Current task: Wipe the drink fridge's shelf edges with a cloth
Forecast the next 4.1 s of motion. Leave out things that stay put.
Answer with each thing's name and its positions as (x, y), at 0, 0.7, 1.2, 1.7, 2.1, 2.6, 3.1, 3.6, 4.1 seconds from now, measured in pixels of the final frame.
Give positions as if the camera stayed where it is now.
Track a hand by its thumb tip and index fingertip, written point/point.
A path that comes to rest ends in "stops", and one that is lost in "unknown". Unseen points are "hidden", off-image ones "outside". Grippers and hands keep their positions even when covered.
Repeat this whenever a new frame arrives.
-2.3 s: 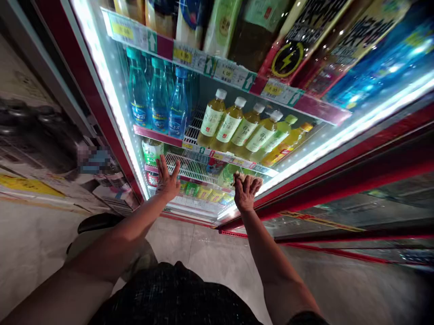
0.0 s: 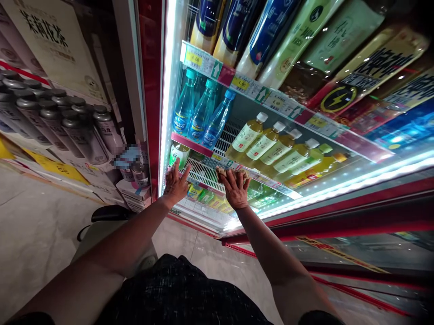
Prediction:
beige cloth: (229, 172) (209, 177) (197, 171) (177, 153) (167, 150) (155, 152) (154, 159) stops
left hand: (184, 183)/(191, 165) (175, 181)/(183, 163) (169, 177)/(175, 160) (161, 172)/(163, 153) (155, 173)/(158, 156) (152, 173)/(155, 163) (150, 177)/(147, 160) (153, 181)/(152, 165) (153, 178)/(148, 161)
right hand: (226, 187)/(220, 177) (210, 187)/(199, 179) (198, 180)/(186, 172) (179, 168)/(167, 157) (169, 165)/(155, 153) (158, 163)/(147, 154) (157, 169)/(147, 161) (159, 169)/(148, 161) (162, 172)/(152, 163)

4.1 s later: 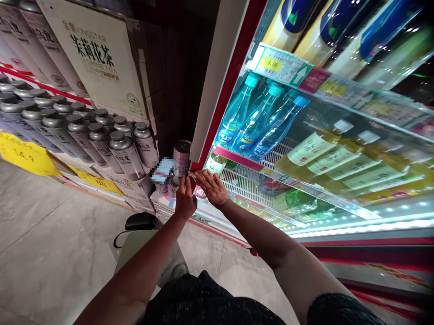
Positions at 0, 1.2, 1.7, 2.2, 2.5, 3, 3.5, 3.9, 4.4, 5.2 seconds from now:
beige cloth: (197, 176) (215, 188) (228, 191) (239, 193) (238, 199) (240, 200) (246, 202) (252, 207) (269, 211) (286, 223)
left hand: (193, 194)/(189, 177) (201, 195)/(198, 179) (203, 199)/(200, 181) (207, 202)/(201, 184) (208, 203)/(203, 185) (208, 205)/(203, 187) (210, 205)/(203, 188) (228, 209)/(223, 192) (239, 216)/(243, 198) (247, 220)/(255, 205)
right hand: (204, 188)/(194, 179) (219, 197)/(208, 192) (229, 200)/(220, 194) (238, 203)/(228, 196) (239, 208)/(229, 201) (242, 209)/(232, 202) (248, 212)/(239, 205) (253, 214)/(243, 208) (267, 218)/(258, 211) (286, 231)/(276, 223)

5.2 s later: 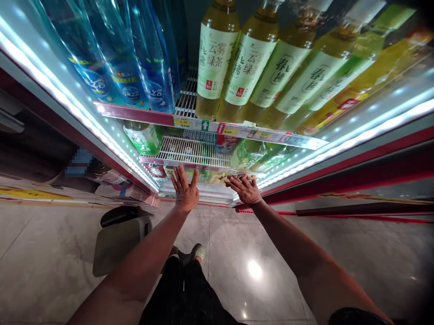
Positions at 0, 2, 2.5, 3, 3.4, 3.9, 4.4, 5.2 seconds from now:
beige cloth: (237, 179) hidden hidden (261, 182) (247, 186) (232, 182) (219, 178) (214, 180)
left hand: (194, 188)/(197, 170) (208, 190)/(209, 172) (207, 191)/(209, 174) (197, 193)/(196, 175) (184, 193)/(183, 174) (175, 190)/(176, 172) (167, 190)/(167, 172) (164, 191)/(157, 172)

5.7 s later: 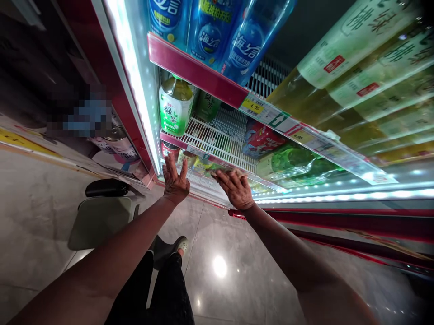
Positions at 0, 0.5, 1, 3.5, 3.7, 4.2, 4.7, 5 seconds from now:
beige cloth: (226, 175) (213, 165) (197, 161) (133, 142) (133, 135) (140, 140) (158, 148) (173, 146)
left hand: (185, 180)/(185, 159) (185, 180)/(185, 158) (178, 180)/(178, 157) (145, 163)/(138, 146) (150, 167)/(141, 148) (147, 168)/(136, 146) (153, 170)/(150, 148) (161, 168)/(161, 147)
right hand: (224, 184)/(213, 176) (210, 181)/(199, 172) (198, 176)/(187, 166) (141, 155)/(123, 142) (140, 153)/(125, 139) (146, 156)/(129, 142) (161, 162)/(146, 151) (175, 163)/(160, 152)

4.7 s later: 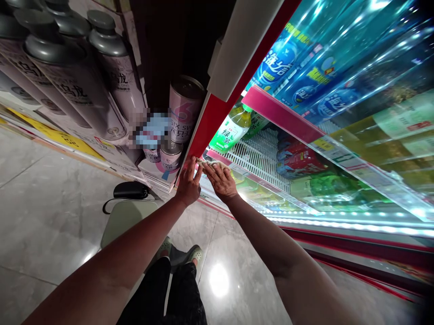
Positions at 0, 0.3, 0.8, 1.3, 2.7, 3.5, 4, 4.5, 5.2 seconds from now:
beige cloth: (211, 165) (228, 165) (248, 183) (262, 195) (228, 182) (245, 191) (238, 193) (227, 189) (209, 168)
left hand: (200, 183)/(202, 164) (209, 183)/(215, 164) (217, 188)/(223, 168) (224, 192)/(228, 172) (207, 190)/(214, 178) (207, 191)/(208, 180) (217, 190)/(216, 187) (219, 191)/(215, 186) (201, 184)/(203, 180)
right hand: (211, 177)/(202, 167) (226, 180)/(218, 170) (246, 193)/(237, 185) (263, 204)/(254, 196) (225, 189)/(218, 182) (232, 196)/(233, 190) (229, 195)/(228, 190) (222, 193)/(219, 189) (202, 180)/(194, 175)

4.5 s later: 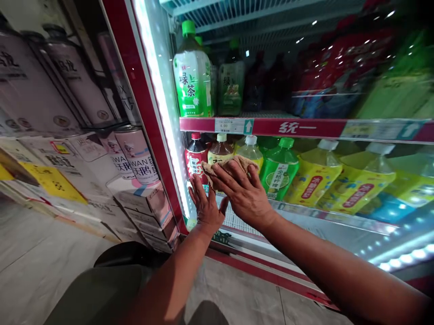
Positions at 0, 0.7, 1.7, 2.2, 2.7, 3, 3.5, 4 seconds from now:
beige cloth: (229, 169) (179, 134) (187, 151) (214, 144) (243, 140) (260, 153) (303, 138) (335, 155)
left hand: (228, 196)/(210, 177) (193, 190)/(190, 177) (179, 166)/(167, 135) (206, 172)/(190, 143) (217, 176)/(205, 148) (221, 173)/(208, 148) (248, 182)/(248, 156) (278, 190)/(283, 161)
right hand: (228, 186)/(210, 170) (179, 165)/(159, 150) (188, 169)/(166, 161) (211, 170)/(189, 158) (238, 170)/(220, 154) (251, 177)/(234, 159) (285, 173)/(278, 147) (307, 184)/(315, 157)

